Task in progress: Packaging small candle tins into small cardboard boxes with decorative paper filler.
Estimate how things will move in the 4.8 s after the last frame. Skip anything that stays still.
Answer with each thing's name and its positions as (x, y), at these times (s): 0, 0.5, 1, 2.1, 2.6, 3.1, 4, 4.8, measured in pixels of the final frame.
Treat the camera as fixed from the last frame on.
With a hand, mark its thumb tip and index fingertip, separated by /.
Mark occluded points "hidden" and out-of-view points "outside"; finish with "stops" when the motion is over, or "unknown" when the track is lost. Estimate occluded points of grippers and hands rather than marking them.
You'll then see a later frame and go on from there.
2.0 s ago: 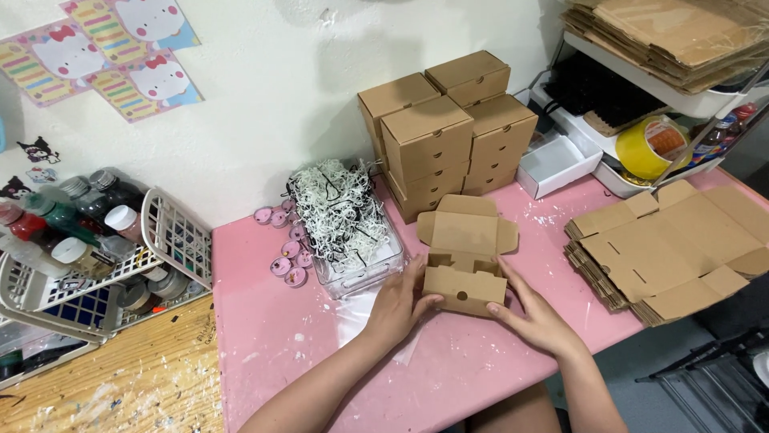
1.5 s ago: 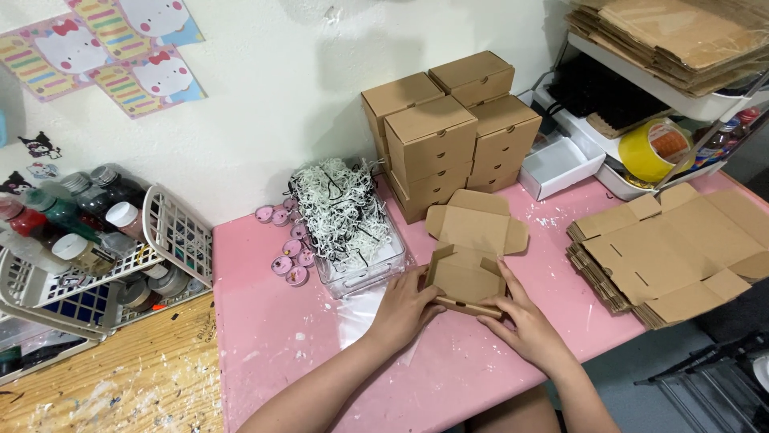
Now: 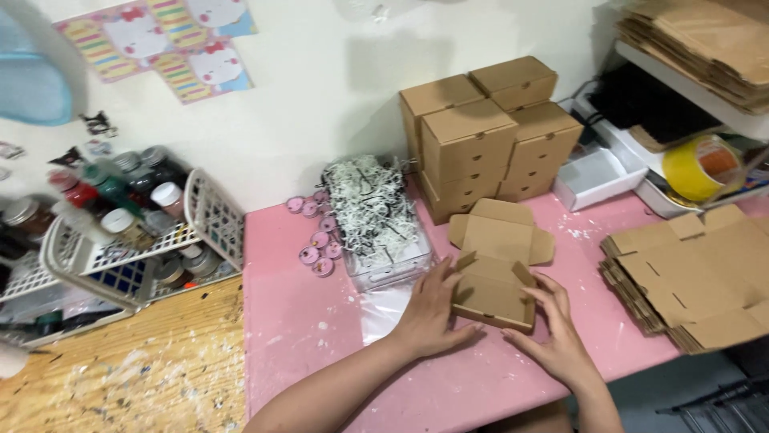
clump of shredded paper filler: hidden hidden (365, 218) (394, 200) (493, 170) (539, 271) (506, 293) (512, 296)
left hand: (478, 328)/(461, 271) (385, 236)/(360, 179) (385, 241)/(364, 206) (385, 216)/(381, 213) (378, 230)/(376, 195) (475, 300)/(478, 193) (491, 293)/(492, 271) (512, 332)/(514, 269)
right hand: (505, 334)/(521, 291) (467, 293)/(466, 264) (383, 220)/(369, 196) (431, 176)/(418, 171) (561, 137)/(546, 128) (546, 259)/(525, 248) (526, 304)/(508, 281) (482, 209)/(477, 203)

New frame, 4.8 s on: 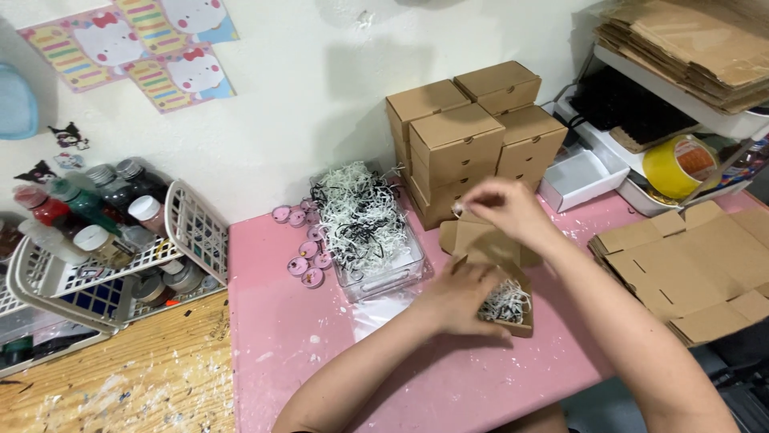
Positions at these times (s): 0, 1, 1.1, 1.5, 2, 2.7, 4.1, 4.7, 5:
small cardboard box: (493, 279) (487, 295) stops
clump of shredded paper filler: (505, 303) (482, 324) stops
pink candle tin: (312, 278) (312, 278) (312, 278) hidden hidden (406, 281) (421, 314) (421, 314) hidden
small clear plastic bag: hidden hidden hidden (378, 331) (378, 325) (468, 253) (476, 243) (466, 257) (455, 263)
left hand: (505, 337)/(505, 273) (317, 258)/(303, 244) (328, 290)/(287, 274) (325, 281)/(299, 260) (324, 287)/(312, 267) (414, 290)/(399, 257) (433, 270)/(437, 265) (432, 274)/(421, 223) (458, 282)/(463, 228)
right hand: (471, 214)/(466, 208) (388, 359)/(381, 329) (392, 349)/(382, 327) (399, 334)/(390, 316) (387, 341)/(380, 324) (483, 253)/(481, 245) (497, 253)/(499, 251) (491, 259)/(488, 256) (470, 276)/(469, 259)

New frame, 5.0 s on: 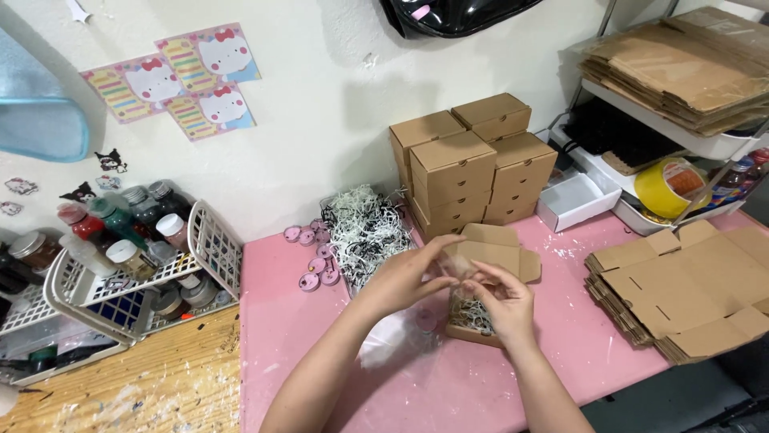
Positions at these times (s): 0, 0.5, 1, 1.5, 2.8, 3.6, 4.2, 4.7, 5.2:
pink candle tin: hidden hidden hidden hidden (455, 278) (463, 281) (503, 295) (499, 326) (499, 324)
small clear plastic bag: (457, 272) (440, 295) (442, 308) (423, 311) (430, 318) (458, 301) (497, 291) (483, 314) (473, 318)
left hand: (458, 286)/(462, 237) (440, 294)/(457, 266) (445, 303)/(441, 289) (433, 273)/(425, 270) (444, 290)/(443, 277) (461, 274)/(454, 263) (464, 275)/(456, 249) (421, 284)/(423, 271) (327, 302)/(310, 266)
right hand: (472, 285)/(471, 270) (470, 292)/(472, 284) (461, 305)/(456, 296) (455, 296)/(453, 281) (478, 278)/(460, 253) (489, 285)/(480, 271) (511, 265)/(505, 257) (481, 310)/(470, 285) (480, 317)/(471, 299)

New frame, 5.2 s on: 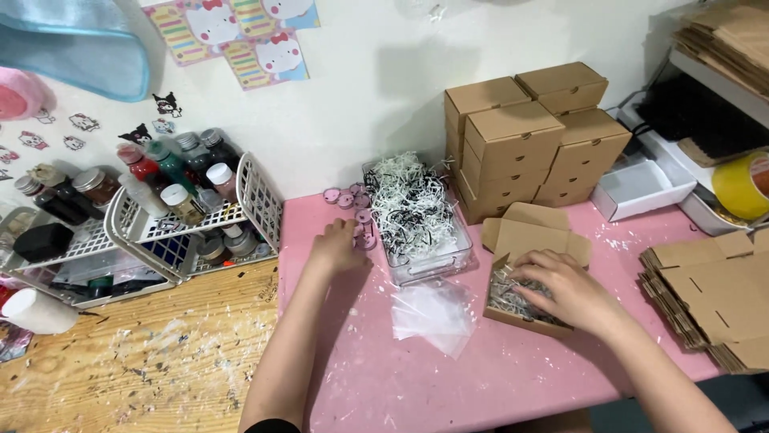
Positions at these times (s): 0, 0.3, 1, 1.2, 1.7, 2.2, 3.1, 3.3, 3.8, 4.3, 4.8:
small cardboard box: (531, 279) (531, 279) (531, 279) (531, 279) (551, 281) (548, 288) (546, 272) (543, 272) (537, 272) stops
small clear plastic bag: (519, 292) (516, 293) (545, 290) (545, 290) (545, 290) (545, 290) (545, 290) hidden hidden hidden hidden
left hand: (362, 262)/(349, 225) (382, 225)/(382, 206) (434, 247)/(436, 231) (478, 294)/(480, 266) (515, 337)/(500, 261) (510, 334)/(493, 259) (505, 303)/(487, 237) (501, 296)/(489, 245) (499, 293)/(494, 248) (496, 286)/(493, 264) (497, 309)/(494, 262)
right hand: (519, 295)/(511, 276) (503, 280)/(501, 268) (446, 326)/(444, 313) (559, 258)/(574, 244) (586, 270)/(584, 259) (577, 280)/(570, 274) (577, 281)/(564, 251) (579, 284)/(561, 255) (548, 293)/(549, 261) (545, 296)/(541, 273) (525, 314)/(555, 266)

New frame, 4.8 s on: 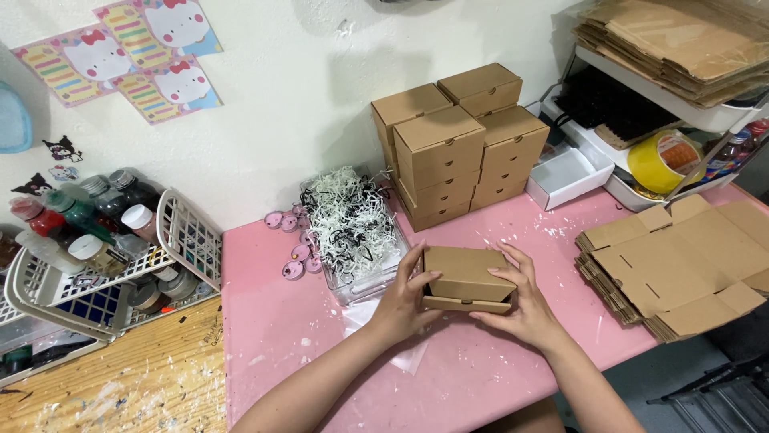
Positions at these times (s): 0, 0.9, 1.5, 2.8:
small cardboard box: (467, 279) (464, 274) (478, 256) (505, 120)
left hand: (447, 317)/(434, 273) (442, 306)/(431, 278) (449, 294)/(443, 258) (427, 165)/(386, 148)
right hand: (473, 318)/(492, 268) (477, 311)/(487, 279) (512, 264)/(512, 244) (561, 136)/(570, 120)

